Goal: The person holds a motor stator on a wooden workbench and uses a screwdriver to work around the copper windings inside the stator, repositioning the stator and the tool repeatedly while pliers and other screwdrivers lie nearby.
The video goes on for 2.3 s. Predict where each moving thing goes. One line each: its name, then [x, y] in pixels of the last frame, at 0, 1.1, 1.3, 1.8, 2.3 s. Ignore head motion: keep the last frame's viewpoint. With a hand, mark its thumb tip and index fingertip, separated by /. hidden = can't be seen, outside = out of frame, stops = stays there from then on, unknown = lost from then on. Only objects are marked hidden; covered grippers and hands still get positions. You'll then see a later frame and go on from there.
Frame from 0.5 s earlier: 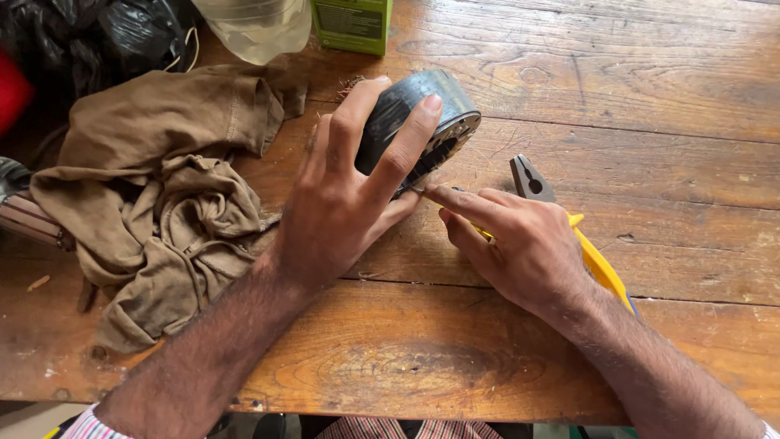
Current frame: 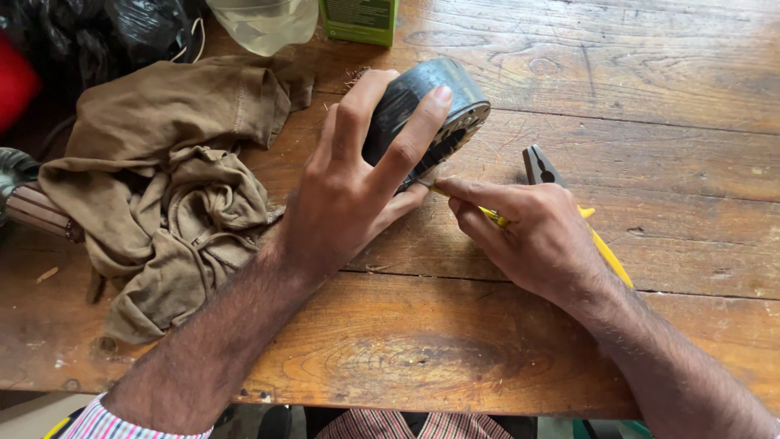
small yellow screwdriver: [486, 213] [480, 207] [477, 212] [484, 209] [437, 189]
left hand: [434, 186]/[440, 105] [435, 190]/[431, 111] [434, 194]/[434, 110] [437, 197]/[435, 109] [419, 195]/[426, 116]
right hand: [458, 213]/[437, 178] [454, 209]/[451, 189] [450, 213]/[448, 195] [455, 207]/[450, 190] [444, 206]/[451, 204]

